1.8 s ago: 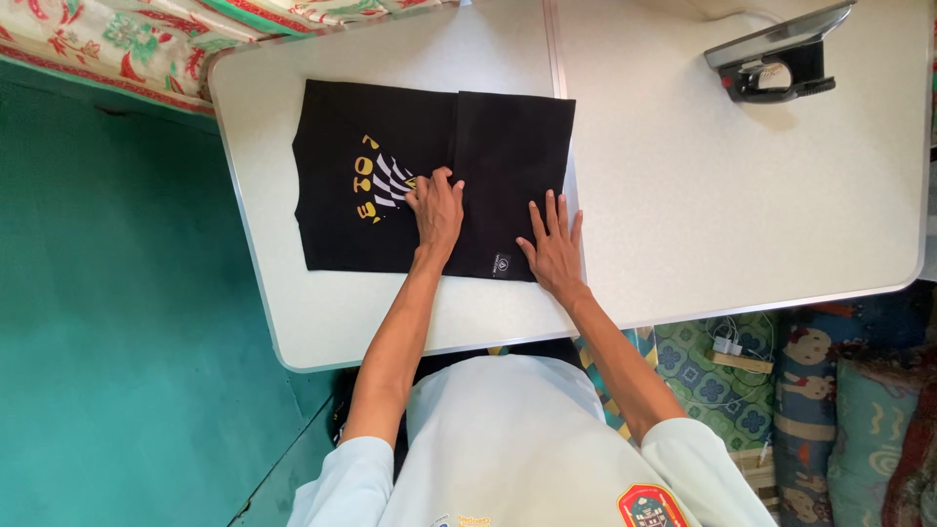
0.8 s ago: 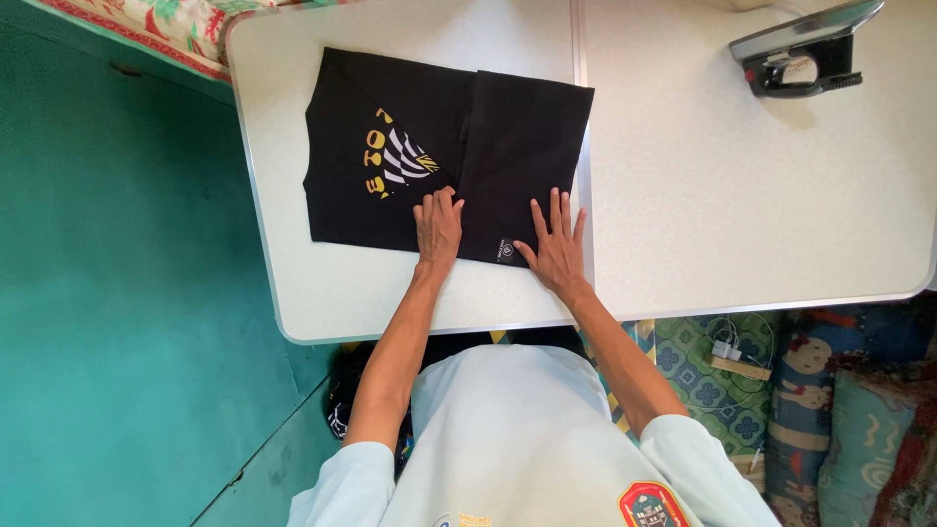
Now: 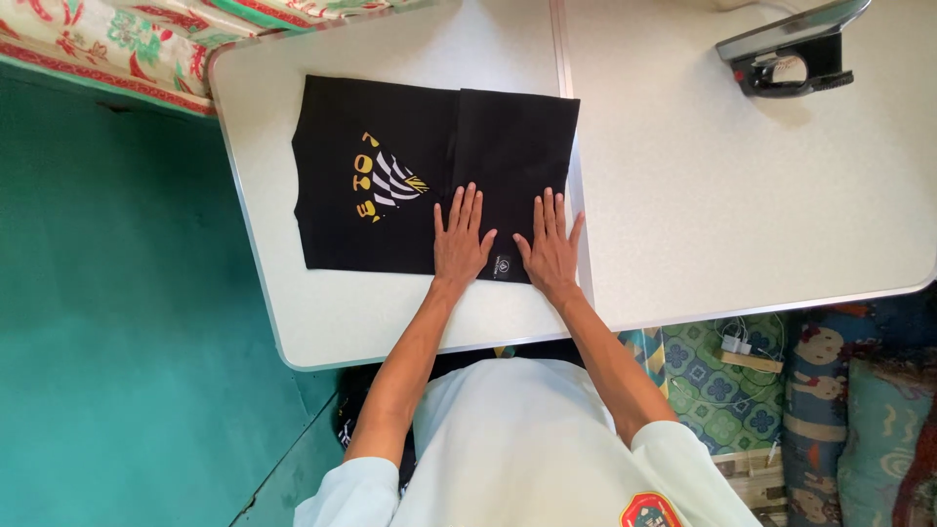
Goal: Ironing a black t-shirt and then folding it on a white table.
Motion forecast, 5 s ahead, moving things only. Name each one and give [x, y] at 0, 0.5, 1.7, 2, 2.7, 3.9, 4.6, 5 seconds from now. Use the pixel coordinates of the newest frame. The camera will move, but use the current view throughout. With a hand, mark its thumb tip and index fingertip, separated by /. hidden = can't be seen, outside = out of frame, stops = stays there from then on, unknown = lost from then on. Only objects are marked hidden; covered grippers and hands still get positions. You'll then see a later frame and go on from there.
silver and black clothes iron: [791, 50] [791, 50] [791, 50] [791, 50] [791, 50] [745, 56] [604, 214] [534, 268]
left hand: [496, 231]/[478, 192] [501, 174]/[482, 131] [513, 127]/[512, 86] [500, 149]/[492, 106] [479, 236]/[477, 200] [582, 236]/[547, 192] [477, 278]/[468, 275] [486, 273]/[481, 275]
right hand: [514, 234]/[540, 196] [531, 162]/[555, 123] [518, 113]/[533, 74] [520, 140]/[537, 104] [511, 237]/[517, 201] [738, 82]/[749, 78] [607, 230]/[624, 226] [524, 281]/[531, 262]

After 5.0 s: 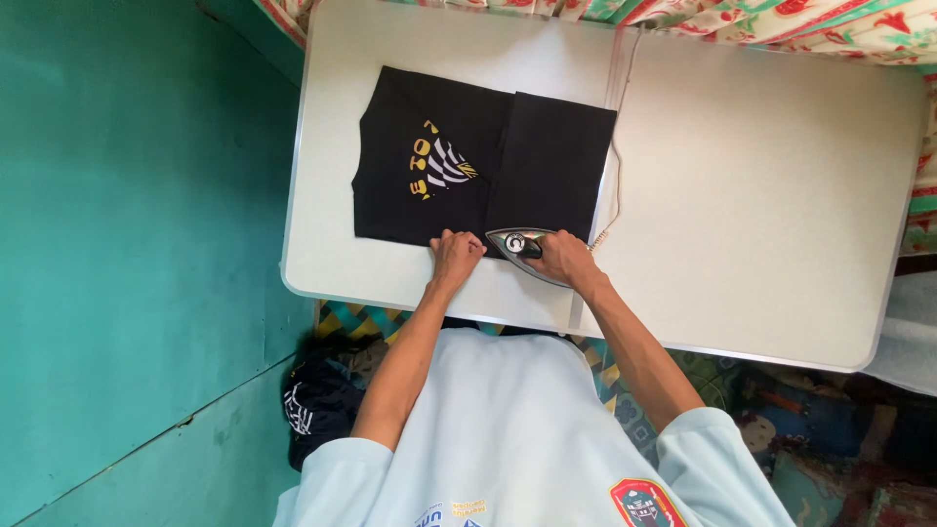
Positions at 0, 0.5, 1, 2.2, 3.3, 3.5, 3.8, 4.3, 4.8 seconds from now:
silver and black clothes iron: [533, 253] [569, 239] [497, 212] [591, 208] [549, 136] [542, 122] [593, 131] [551, 107] [630, 111]
left hand: [485, 248]/[479, 249] [478, 244]/[473, 246] [473, 246]/[468, 246] [487, 179]/[483, 180] [516, 108]/[496, 102] [507, 103]/[498, 102] [506, 105]/[500, 102] [504, 118]/[517, 79] [510, 112]/[517, 74]
right hand: [522, 259]/[533, 245] [556, 227]/[570, 247] [486, 198]/[504, 213] [576, 194]/[588, 211] [541, 126]/[552, 138] [530, 112]/[547, 123] [586, 118]/[597, 140] [537, 101]/[554, 108] [622, 95]/[628, 125]

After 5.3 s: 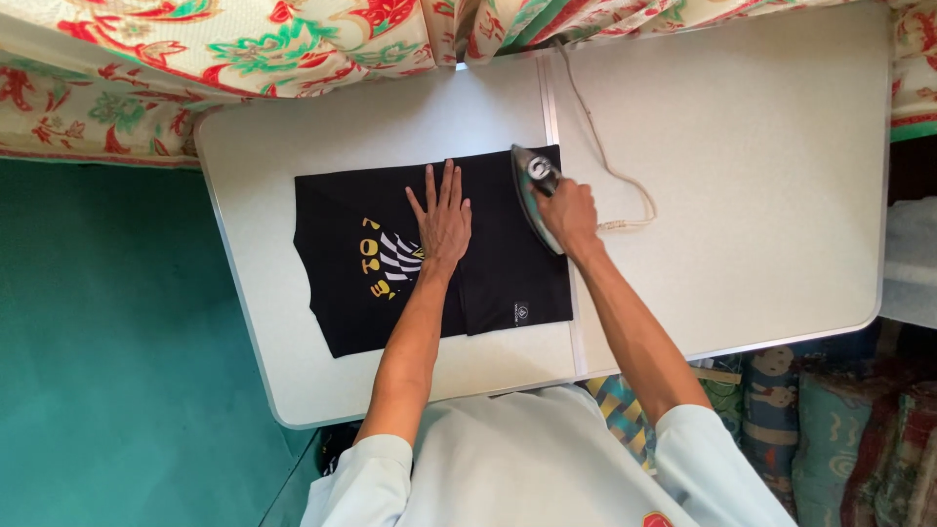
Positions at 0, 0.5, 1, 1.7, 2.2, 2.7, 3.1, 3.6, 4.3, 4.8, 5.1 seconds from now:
silver and black clothes iron: [540, 196] [507, 197] [512, 196] [509, 212] [541, 216] [562, 242] [507, 291] [561, 282] [596, 290] [544, 330] [550, 322]
left hand: [467, 200]/[456, 167] [449, 193]/[434, 159] [457, 196]/[453, 161] [479, 205]/[471, 168] [461, 224]/[443, 186] [454, 260]/[448, 227] [476, 302]/[465, 266] [474, 308]/[451, 274] [480, 329]/[427, 302] [486, 336]/[433, 308] [486, 335]/[432, 307]
right hand: [528, 189]/[544, 190] [493, 189]/[514, 187] [500, 190]/[522, 197] [500, 204]/[518, 203] [529, 199]/[545, 213] [553, 224]/[571, 240] [494, 281]/[514, 282] [552, 262]/[568, 283] [580, 289]/[599, 289] [547, 349]/[551, 329] [547, 339]/[551, 319]

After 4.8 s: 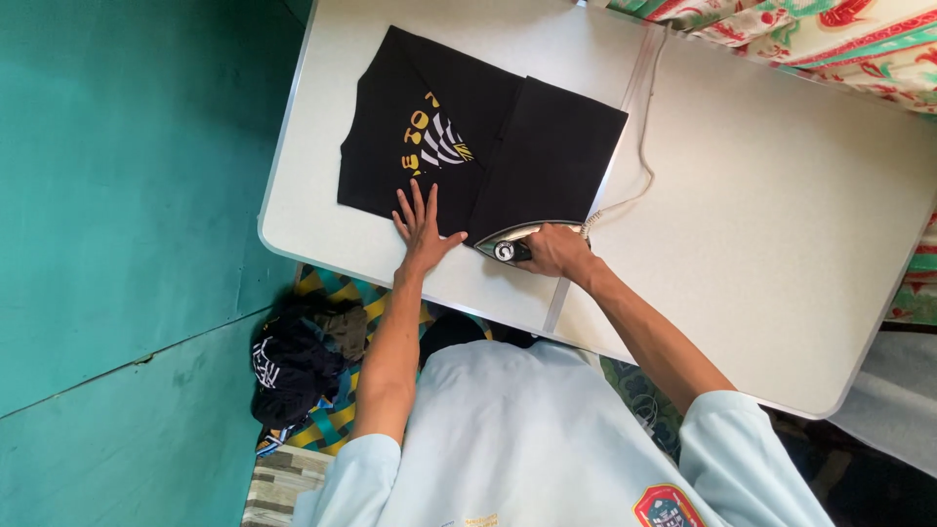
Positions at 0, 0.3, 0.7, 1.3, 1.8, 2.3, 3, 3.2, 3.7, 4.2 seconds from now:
silver and black clothes iron: [526, 246] [535, 240] [529, 241] [521, 246] [525, 241] [526, 238] [538, 220] [524, 231] [541, 193] [511, 178]
left hand: [468, 238]/[434, 185] [468, 237]/[433, 184] [468, 238]/[434, 183] [466, 239]/[433, 184] [465, 239]/[433, 183] [465, 236]/[432, 182] [462, 238]/[430, 182] [459, 236]/[427, 180] [468, 197]/[464, 168] [493, 146]/[488, 141]
right hand: [519, 263]/[531, 249] [524, 253]/[537, 240] [520, 259]/[531, 244] [511, 258]/[524, 246] [514, 253]/[523, 241] [516, 249]/[523, 237] [525, 219]/[538, 221] [515, 235]/[524, 228] [533, 176]/[541, 193] [499, 162]/[514, 181]

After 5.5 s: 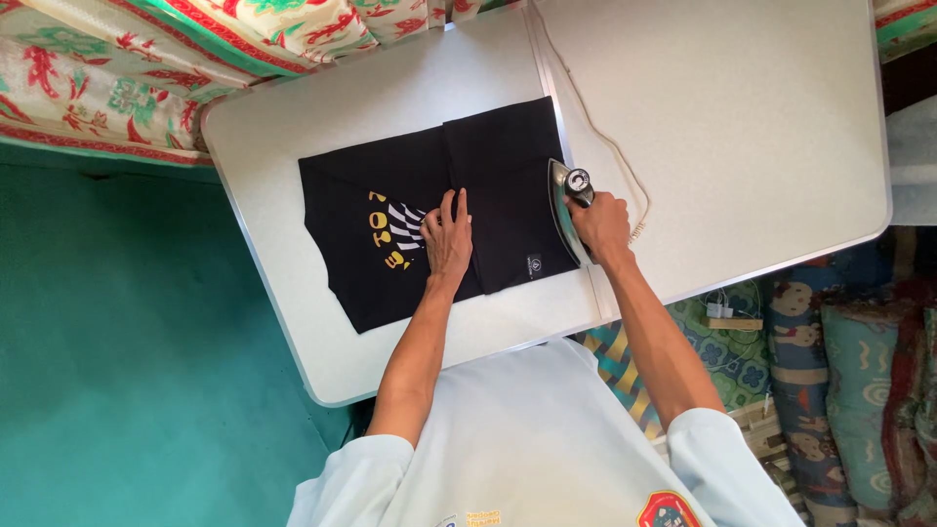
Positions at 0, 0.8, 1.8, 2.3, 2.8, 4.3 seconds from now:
silver and black clothes iron: [574, 212] [571, 211] [544, 248] [603, 246] [561, 270] [561, 285]
left hand: [470, 219]/[463, 191] [464, 218]/[458, 193] [497, 258]/[496, 225] [497, 273]/[485, 244] [498, 285]/[464, 259] [499, 295]/[469, 263]
right hand: [561, 194]/[580, 210] [562, 196]/[582, 212] [535, 241]/[553, 243] [588, 238]/[609, 247] [559, 289]/[563, 272] [561, 305]/[554, 284]

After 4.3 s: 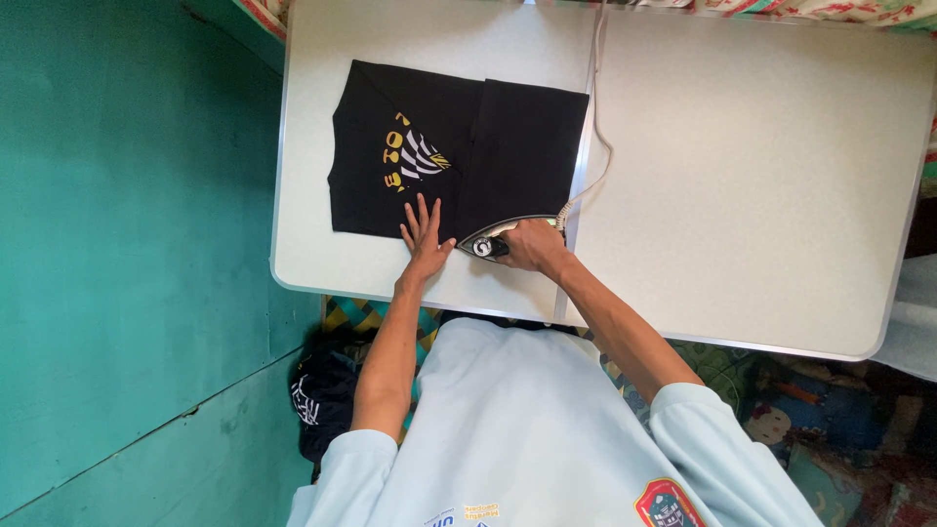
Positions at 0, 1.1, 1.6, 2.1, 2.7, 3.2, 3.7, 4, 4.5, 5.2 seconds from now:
silver and black clothes iron: [508, 243] [516, 218] [525, 209] [512, 200] [505, 179] [484, 164] [556, 171] [502, 162] [548, 165] [524, 154]
left hand: [455, 243]/[439, 198] [457, 240]/[440, 196] [458, 238]/[440, 196] [452, 236]/[435, 193] [452, 183]/[448, 167] [462, 143]/[457, 146] [462, 143]/[455, 140] [462, 140]/[455, 140] [459, 142]/[454, 138] [456, 152]/[462, 113]
right hand: [501, 261]/[503, 240] [504, 224]/[516, 215] [509, 216]/[524, 207] [501, 201]/[515, 193] [493, 173]/[511, 179] [472, 153]/[492, 160] [548, 154]/[558, 180] [496, 151]/[512, 163] [539, 150]/[553, 168] [518, 143]/[536, 150]

